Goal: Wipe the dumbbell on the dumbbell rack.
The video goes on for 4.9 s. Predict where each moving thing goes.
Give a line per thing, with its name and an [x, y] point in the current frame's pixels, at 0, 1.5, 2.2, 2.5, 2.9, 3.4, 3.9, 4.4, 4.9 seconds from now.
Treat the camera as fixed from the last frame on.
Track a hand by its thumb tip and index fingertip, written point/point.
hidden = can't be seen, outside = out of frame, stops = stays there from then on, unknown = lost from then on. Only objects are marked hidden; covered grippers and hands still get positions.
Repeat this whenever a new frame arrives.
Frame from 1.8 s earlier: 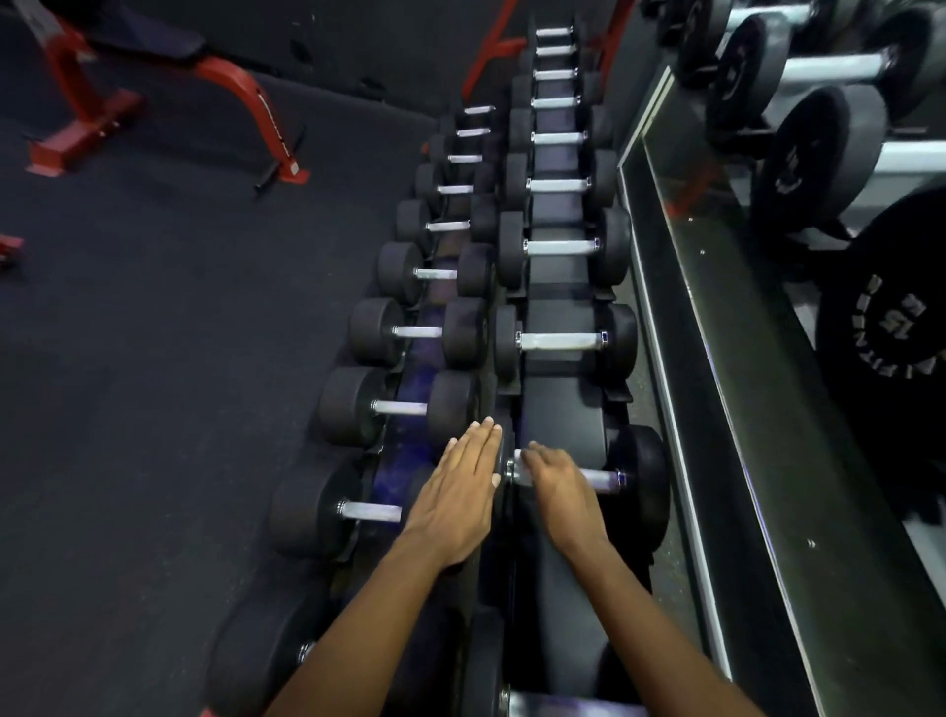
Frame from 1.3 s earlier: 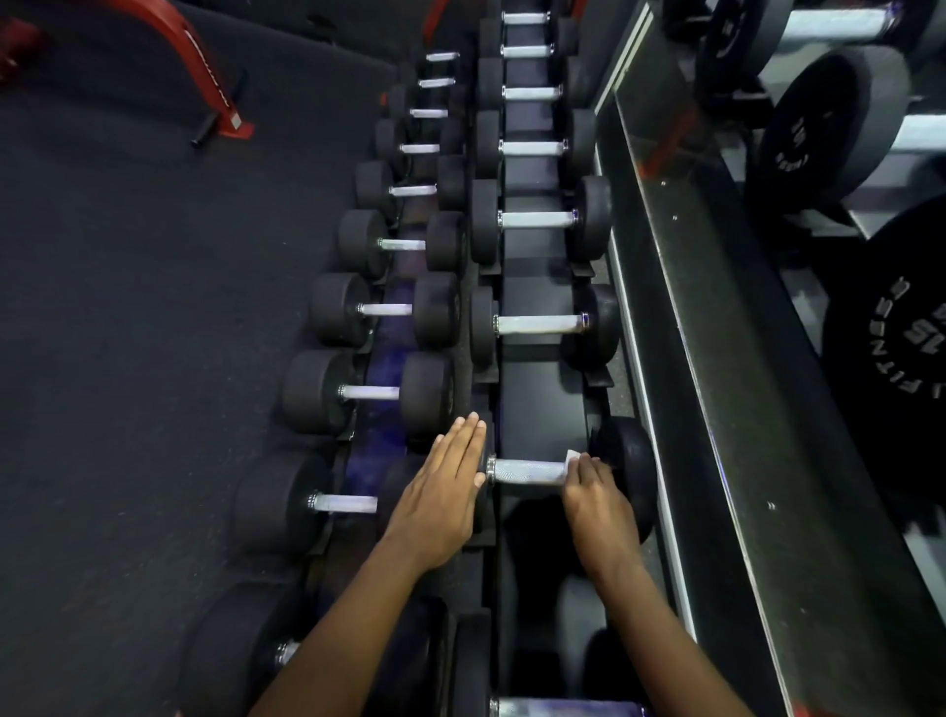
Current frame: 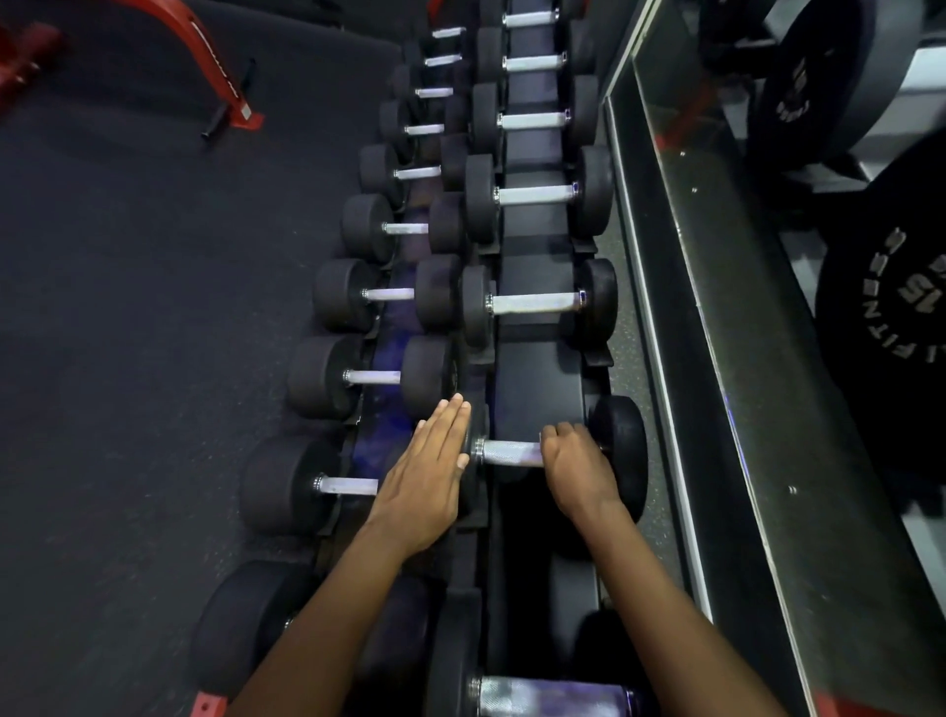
small white wipe: hidden [561, 476] [485, 464] [539, 479] [537, 441] [493, 477] [533, 291] [523, 296] [517, 295]
left hand: [458, 454]/[463, 404] [457, 453]/[462, 403] [459, 453]/[461, 404] [458, 453]/[462, 404] [458, 453]/[462, 405] [458, 454]/[461, 403] [471, 306]/[468, 265] [479, 302]/[476, 266] [480, 301]/[476, 266]
right hand: [554, 455]/[552, 451] [567, 478]/[578, 471] [485, 460]/[493, 462] [546, 482]/[563, 485] [546, 463]/[546, 435] [494, 472]/[499, 472] [536, 300]/[532, 298] [533, 322]/[531, 294] [527, 321]/[524, 297]

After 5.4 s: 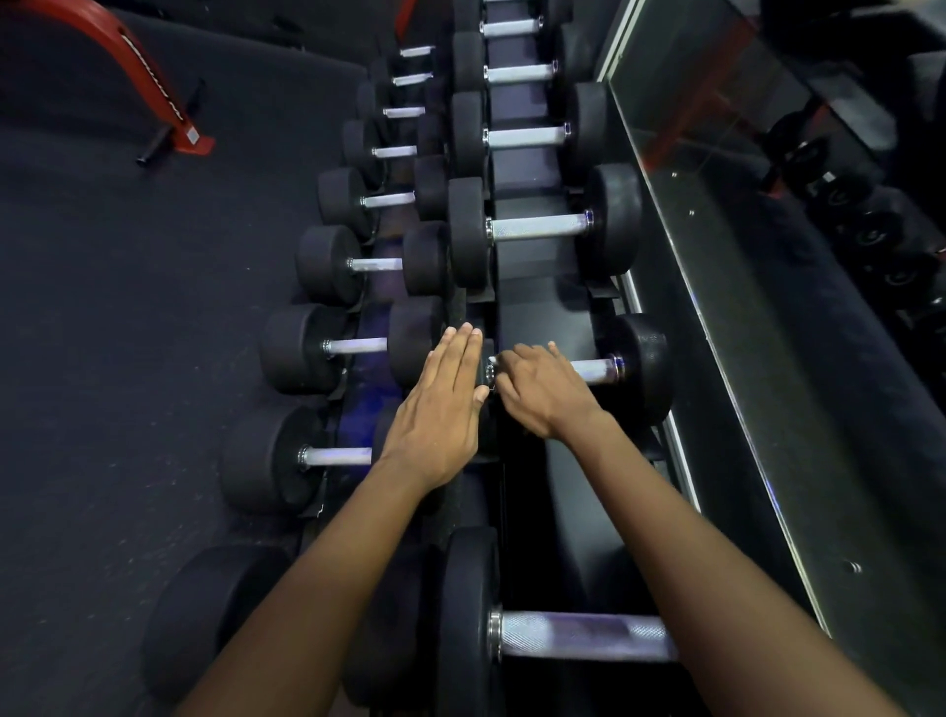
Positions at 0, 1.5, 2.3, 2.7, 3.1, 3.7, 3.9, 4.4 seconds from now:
small white wipe: hidden [585, 386] [581, 398] [547, 395] [514, 410] [524, 414] hidden hidden
left hand: [479, 385]/[472, 332] [476, 385]/[471, 330] [478, 385]/[471, 333] [479, 386]/[472, 334] [475, 385]/[467, 326] [33, 551]/outside unknown
right hand: [499, 370]/[506, 368] [589, 393]/[594, 388] [579, 400]/[594, 393] [545, 406]/[555, 393] [510, 395]/[512, 402] [493, 397]/[525, 450] unknown

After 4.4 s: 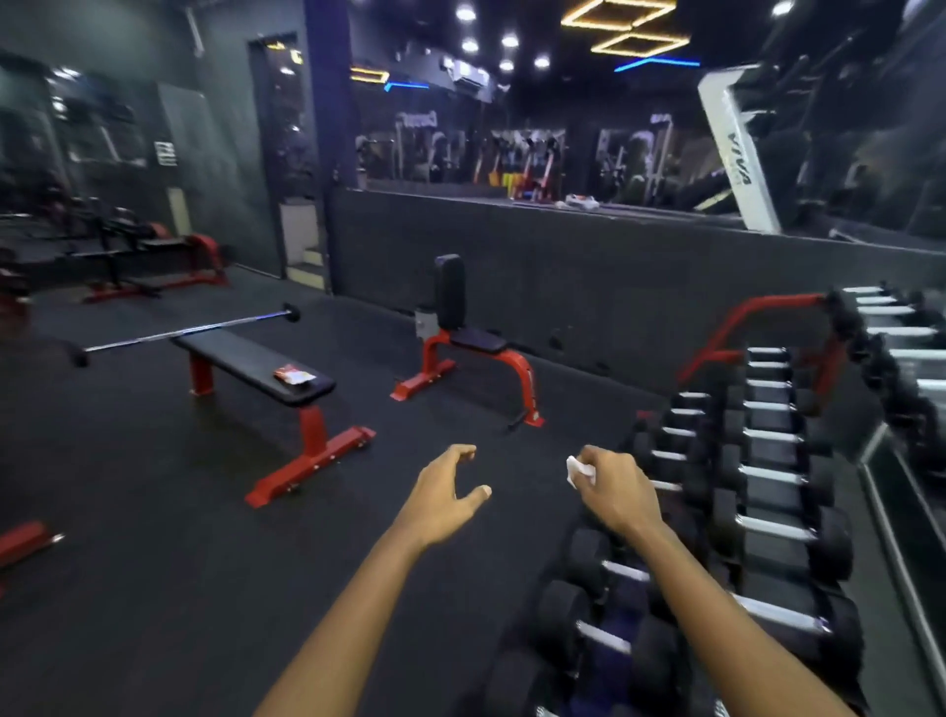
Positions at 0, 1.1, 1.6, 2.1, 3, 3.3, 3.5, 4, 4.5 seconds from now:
small white wipe: [578, 470] [380, 374] [520, 362] [633, 392] [754, 474] [768, 495] [757, 505] [782, 514] [746, 510]
left hand: [488, 484]/[473, 443] [320, 386]/[321, 363] [466, 358]/[470, 342] [594, 388]/[605, 376] [710, 457]/[723, 446] [726, 488]/[734, 474] [725, 493]/[731, 481] stops
right hand: [574, 460]/[583, 479] [382, 368]/[386, 380] [517, 356]/[521, 370] [637, 389]/[632, 399] [755, 472]/[758, 475] [768, 494]/[770, 497] [755, 507]/[755, 507] [778, 520]/[778, 521] [743, 518]/[744, 518]

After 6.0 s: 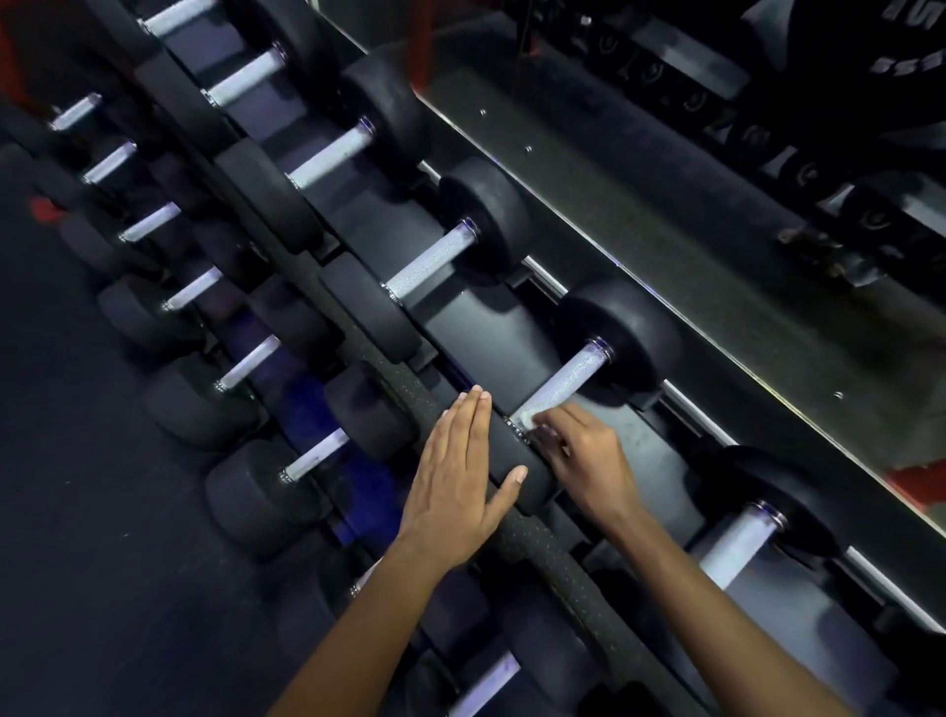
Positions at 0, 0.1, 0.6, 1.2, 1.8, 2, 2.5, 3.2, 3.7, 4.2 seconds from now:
small white wipe: [532, 421] [554, 414] [581, 390] [595, 405] [562, 382] [548, 394] [531, 421] [430, 269] [402, 258] [403, 267]
left hand: [517, 460]/[481, 396] [517, 460]/[481, 397] [518, 460]/[480, 395] [519, 462]/[481, 396] [518, 462]/[480, 395] [518, 462]/[480, 395] [519, 463]/[481, 395] [382, 300]/[341, 249] [388, 308]/[342, 244] [405, 326]/[347, 244]
right hand: [546, 438]/[537, 428] [561, 420]/[555, 413] [579, 393]/[578, 391] [606, 402]/[606, 385] [597, 376]/[572, 366] [587, 377]/[547, 375] [526, 410]/[521, 415] [438, 281]/[422, 265] [419, 265]/[414, 266] [417, 297]/[405, 274]

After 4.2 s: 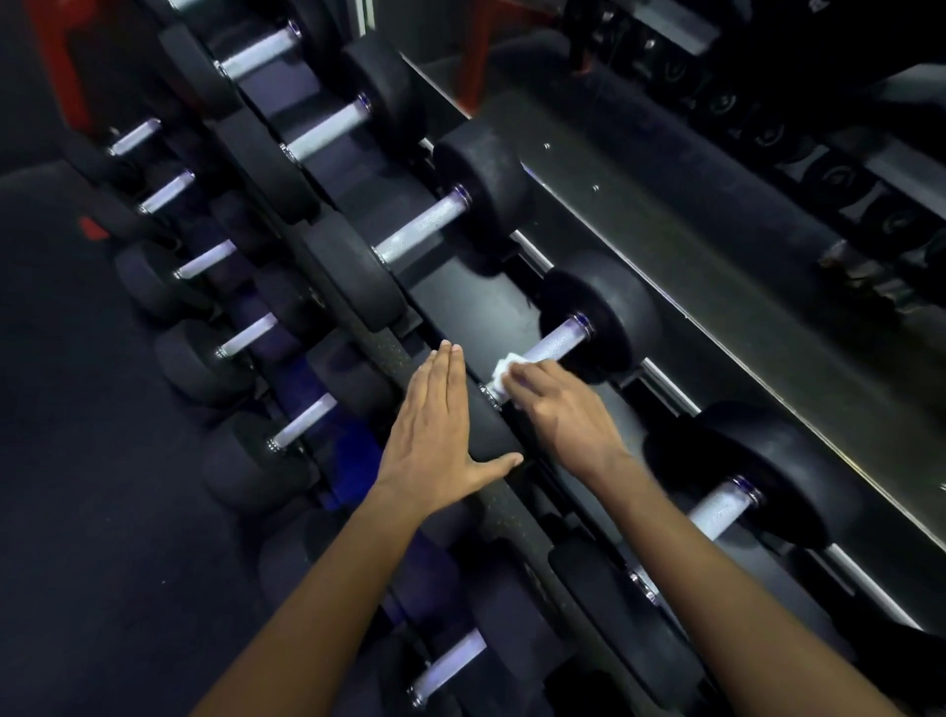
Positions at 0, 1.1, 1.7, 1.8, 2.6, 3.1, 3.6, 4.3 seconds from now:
small white wipe: [507, 371] hidden [536, 380] [568, 354] [573, 360] [524, 363] [530, 401] [378, 216]
left hand: [518, 456]/[452, 351] [523, 455]/[451, 345] [521, 460]/[451, 348] [521, 460]/[451, 346] [503, 418]/[455, 349] [500, 416]/[455, 351] [500, 421]/[453, 350] [358, 237]/[343, 211]
right hand: [522, 407]/[509, 380] [511, 366]/[500, 366] [545, 392]/[542, 384] [565, 371]/[567, 366] [574, 369]/[574, 356] [555, 359]/[546, 368] [514, 398]/[516, 405] [399, 240]/[387, 228]

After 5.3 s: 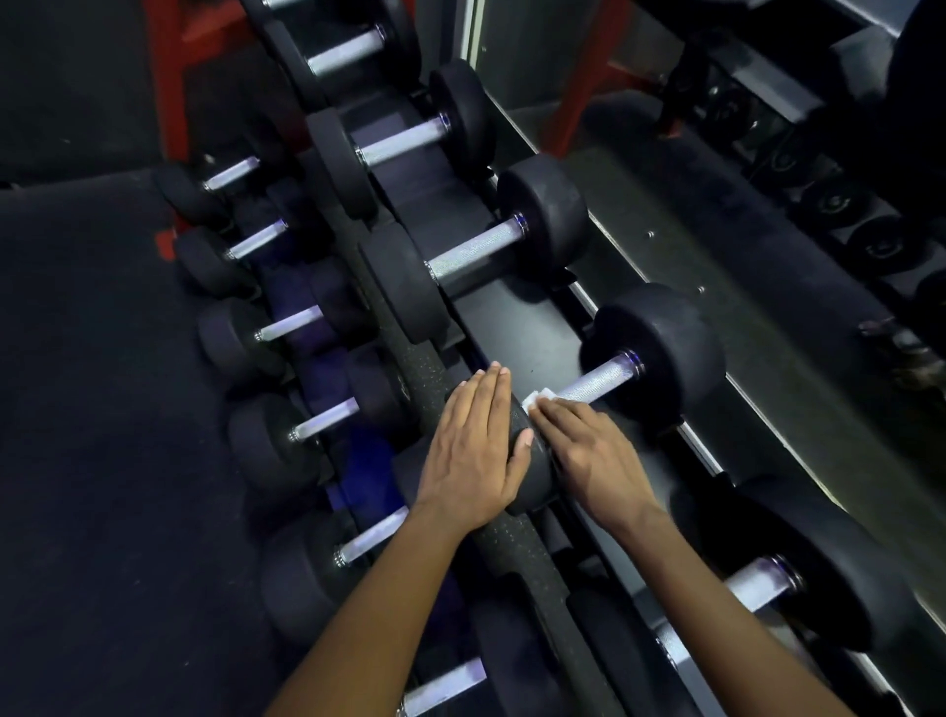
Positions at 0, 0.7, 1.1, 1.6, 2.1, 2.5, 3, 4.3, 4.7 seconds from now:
small white wipe: [537, 401] [535, 400] [535, 400] [568, 398] [609, 393] [567, 425] [607, 381] [568, 431] [572, 402]
left hand: [522, 427]/[498, 375] [521, 426]/[499, 374] [520, 427]/[499, 375] [521, 426]/[497, 374] [522, 426]/[498, 375] [521, 425]/[497, 375] [521, 426]/[499, 375] [521, 429]/[494, 378] [479, 401]/[441, 333]
right hand: [552, 443]/[538, 406] [583, 369]/[585, 368] [558, 421]/[540, 412] [578, 424]/[577, 414] [610, 403]/[615, 399] [569, 438]/[567, 426] [626, 382]/[614, 368] [541, 420]/[561, 448] [553, 399]/[568, 412]

